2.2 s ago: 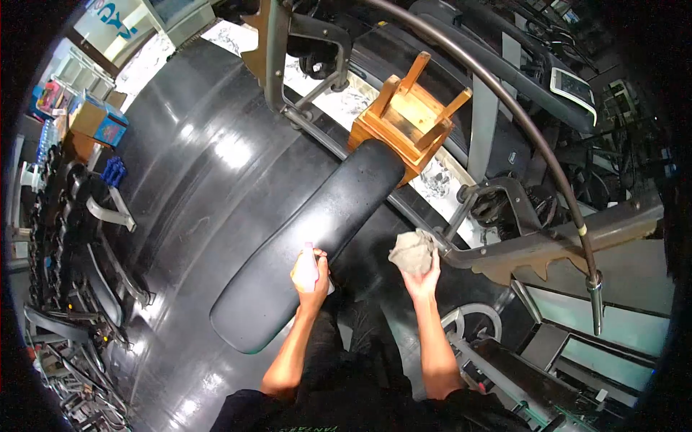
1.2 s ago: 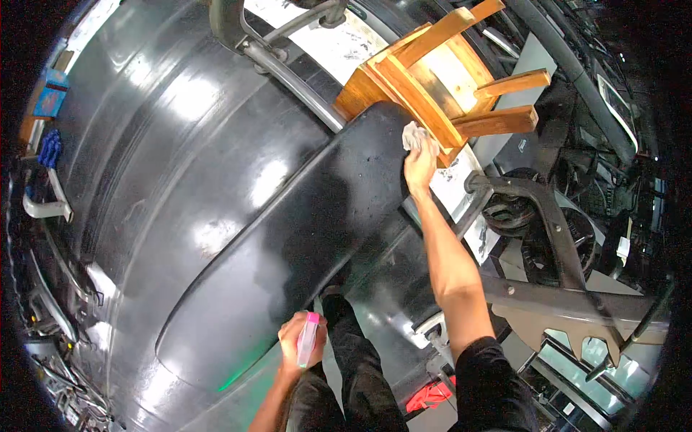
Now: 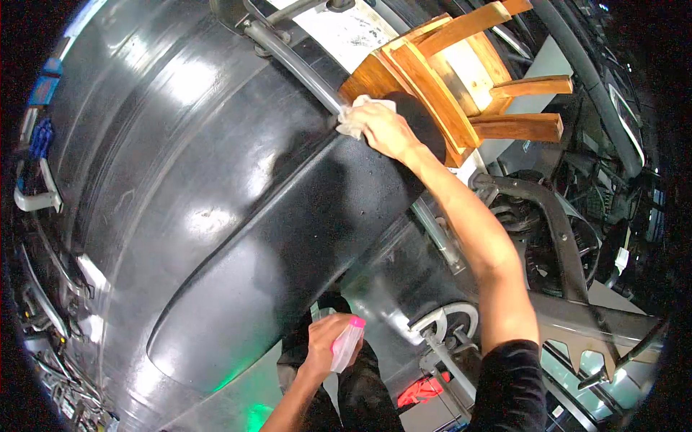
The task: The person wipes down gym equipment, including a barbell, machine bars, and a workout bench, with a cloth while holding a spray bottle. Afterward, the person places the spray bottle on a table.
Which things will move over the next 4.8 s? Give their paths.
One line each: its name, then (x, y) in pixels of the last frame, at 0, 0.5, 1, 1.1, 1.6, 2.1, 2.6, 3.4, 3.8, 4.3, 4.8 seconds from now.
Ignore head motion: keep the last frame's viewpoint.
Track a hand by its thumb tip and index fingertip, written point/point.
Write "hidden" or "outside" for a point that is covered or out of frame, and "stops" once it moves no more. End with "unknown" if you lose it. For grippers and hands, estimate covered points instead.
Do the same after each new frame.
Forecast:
clear spray bottle with pink nozzle: (344, 345) (341, 352) (341, 353) (336, 351) (323, 356) (333, 364) (325, 368) (335, 378) (330, 390) (269, 393) (256, 394)
beige cleaning cloth: (361, 116) (353, 116) (403, 105) (405, 113) (381, 155) (376, 195) (402, 184) (338, 269) (418, 146) (373, 126) (343, 128)
left hand: (357, 327)/(357, 322) (357, 335)/(355, 328) (357, 339)/(354, 329) (355, 338)/(352, 327) (341, 344)/(340, 334) (348, 353)/(348, 347) (341, 359)/(340, 349) (349, 366)/(348, 360) (341, 376)/(344, 373) (281, 384)/(280, 379) (266, 385)/(263, 380)
right hand: (365, 121)/(352, 114) (371, 112)/(356, 106) (411, 112)/(409, 104) (403, 125)/(401, 115) (382, 171)/(375, 159) (384, 210)/(378, 201) (407, 199)/(411, 188) (352, 274)/(356, 261) (425, 157)/(430, 141) (377, 135)/(379, 123) (346, 134)/(339, 121)

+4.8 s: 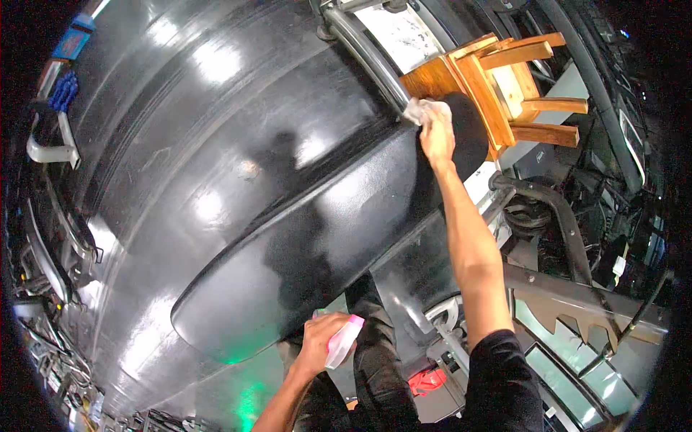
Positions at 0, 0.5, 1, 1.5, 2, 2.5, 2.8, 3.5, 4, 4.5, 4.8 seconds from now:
clear spray bottle with pink nozzle: (342, 341) (345, 342) (341, 345) (347, 349) (357, 350) (353, 351) (350, 354) (342, 359) (315, 364) (327, 367) (318, 370)
beige cleaning cloth: (424, 111) (390, 126) (406, 140) (434, 141) (417, 180) (403, 169) (406, 177) (410, 176) (411, 213) (414, 229) (413, 227)
left hand: (352, 331)/(355, 322) (355, 330)/(361, 324) (348, 332)/(354, 327) (354, 335)/(361, 332) (365, 339)/(374, 333) (361, 341)/(367, 335) (357, 342)/(364, 336) (350, 352)/(356, 344) (324, 360)/(327, 349) (338, 358)/(341, 354) (328, 365)/(332, 355)
right hand: (426, 116)/(422, 105) (389, 128)/(387, 127) (414, 154)/(409, 144) (437, 161)/(435, 149) (436, 182)/(443, 164) (408, 188)/(406, 168) (416, 187)/(410, 172) (411, 197)/(413, 186) (404, 229)/(414, 210) (418, 221)/(427, 213) (409, 230)/(419, 224)

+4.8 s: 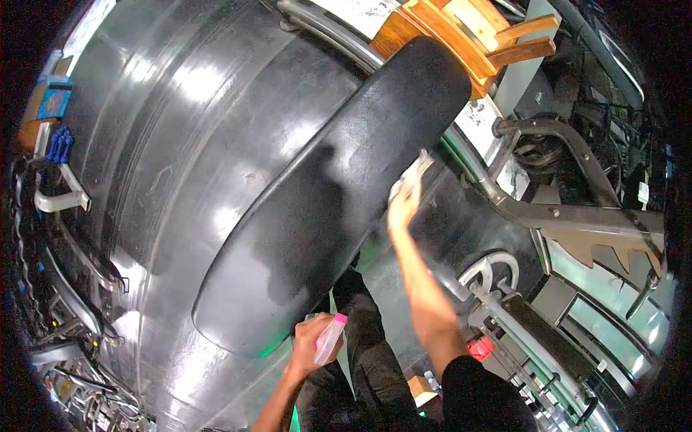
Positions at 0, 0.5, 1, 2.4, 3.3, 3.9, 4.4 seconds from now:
clear spray bottle with pink nozzle: (329, 340) (343, 342) (338, 357) (281, 373) (255, 356) (241, 356) (249, 357)
beige cleaning cloth: (411, 176) (435, 150) (384, 236) (277, 168) (329, 143) (325, 157) (348, 185)
left hand: (340, 334)/(341, 321) (353, 327)/(356, 321) (349, 342)/(351, 337) (290, 370)/(287, 357) (264, 343)/(264, 339) (254, 346)/(251, 339) (261, 347)/(262, 340)
right hand: (407, 179)/(417, 172) (443, 133)/(445, 129) (387, 230)/(382, 222) (290, 162)/(286, 159) (342, 158)/(333, 138) (334, 175)/(330, 151) (358, 209)/(352, 183)

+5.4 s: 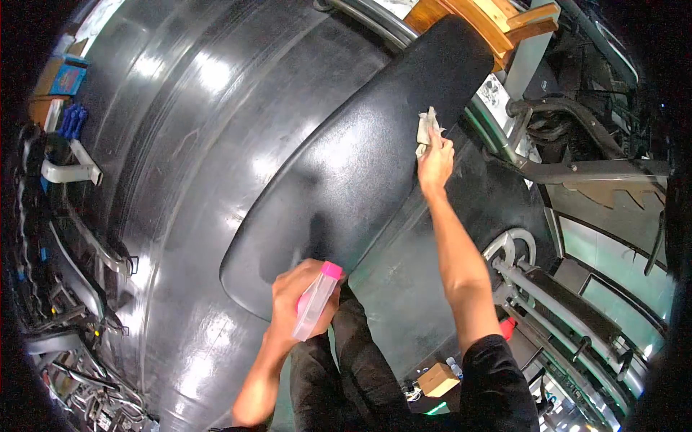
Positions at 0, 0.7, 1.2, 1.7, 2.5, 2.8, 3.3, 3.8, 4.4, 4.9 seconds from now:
clear spray bottle with pink nozzle: (317, 301) (318, 328) (296, 334) (184, 335) (169, 369) (190, 391) (197, 394) (200, 386) (178, 354) (191, 353)
beige cleaning cloth: (427, 131) (426, 174) (388, 229) (271, 169) (241, 296) (281, 315) (342, 279) (411, 214) (345, 146) (322, 152)
left hand: (331, 289)/(338, 274) (333, 315)/(337, 307) (310, 324)/(314, 318) (198, 329)/(198, 323) (176, 358)/(172, 351) (200, 380)/(199, 377) (207, 384)/(206, 382) (213, 376)/(211, 373) (193, 344)/(189, 338) (210, 347)/(205, 342)
right hand: (428, 145)/(429, 129) (429, 167)/(431, 161) (393, 230)/(393, 217) (275, 168)/(275, 167) (236, 308)/(233, 293) (285, 332)/(275, 321) (355, 284)/(341, 283) (419, 211)/(428, 200) (335, 169)/(344, 147) (338, 174)/(329, 161)

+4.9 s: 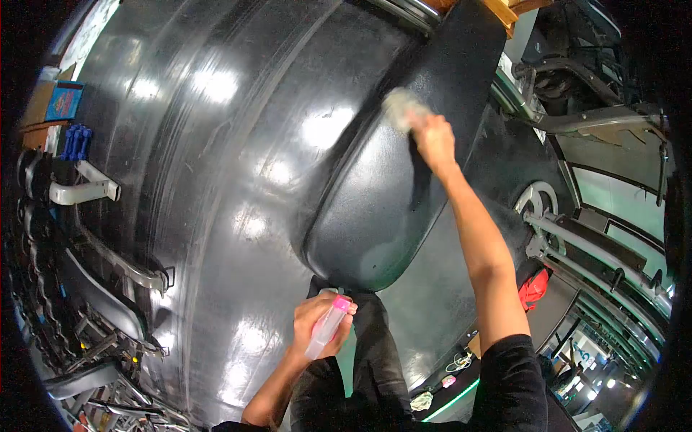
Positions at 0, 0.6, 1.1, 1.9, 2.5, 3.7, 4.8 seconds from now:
clear spray bottle with pink nozzle: (328, 327) (371, 336) (404, 345) (354, 365) (317, 368) (319, 384) (329, 390)
beige cleaning cloth: (403, 109) (450, 105) (450, 124) (433, 170) (353, 295) (377, 203) (339, 187)
left hand: (350, 311)/(349, 305) (382, 322)/(388, 313) (415, 328)/(422, 322) (364, 354)/(369, 344) (328, 353)/(331, 348) (331, 370)/(332, 367) (340, 375)/(344, 372)
right hand: (421, 128)/(411, 117) (456, 121)/(452, 109) (463, 138)/(456, 128) (435, 193)/(435, 173) (375, 296)/(359, 289) (389, 223)/(384, 214) (358, 185)/(359, 183)

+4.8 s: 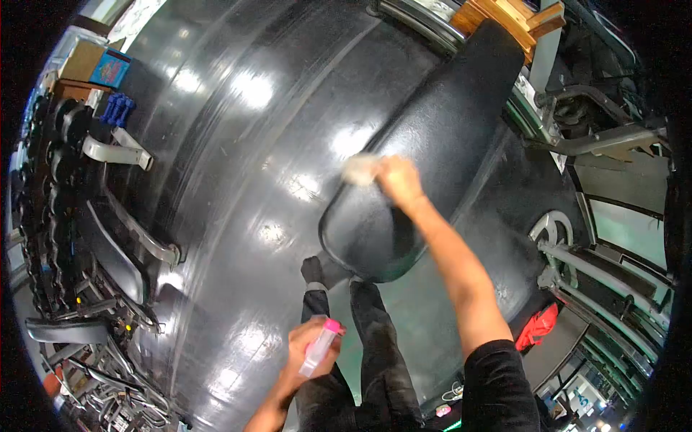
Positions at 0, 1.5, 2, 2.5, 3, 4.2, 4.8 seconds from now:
clear spray bottle with pink nozzle: (320, 348) outside hidden hidden hidden hidden hidden
beige cleaning cloth: (361, 170) (192, 384) (69, 275) (63, 125) hidden hidden hidden
left hand: (335, 334)/(340, 328) outside unknown
right hand: (379, 169)/(380, 168) (210, 411)/(177, 354) (62, 283)/(70, 255) (60, 118)/(65, 120) unknown

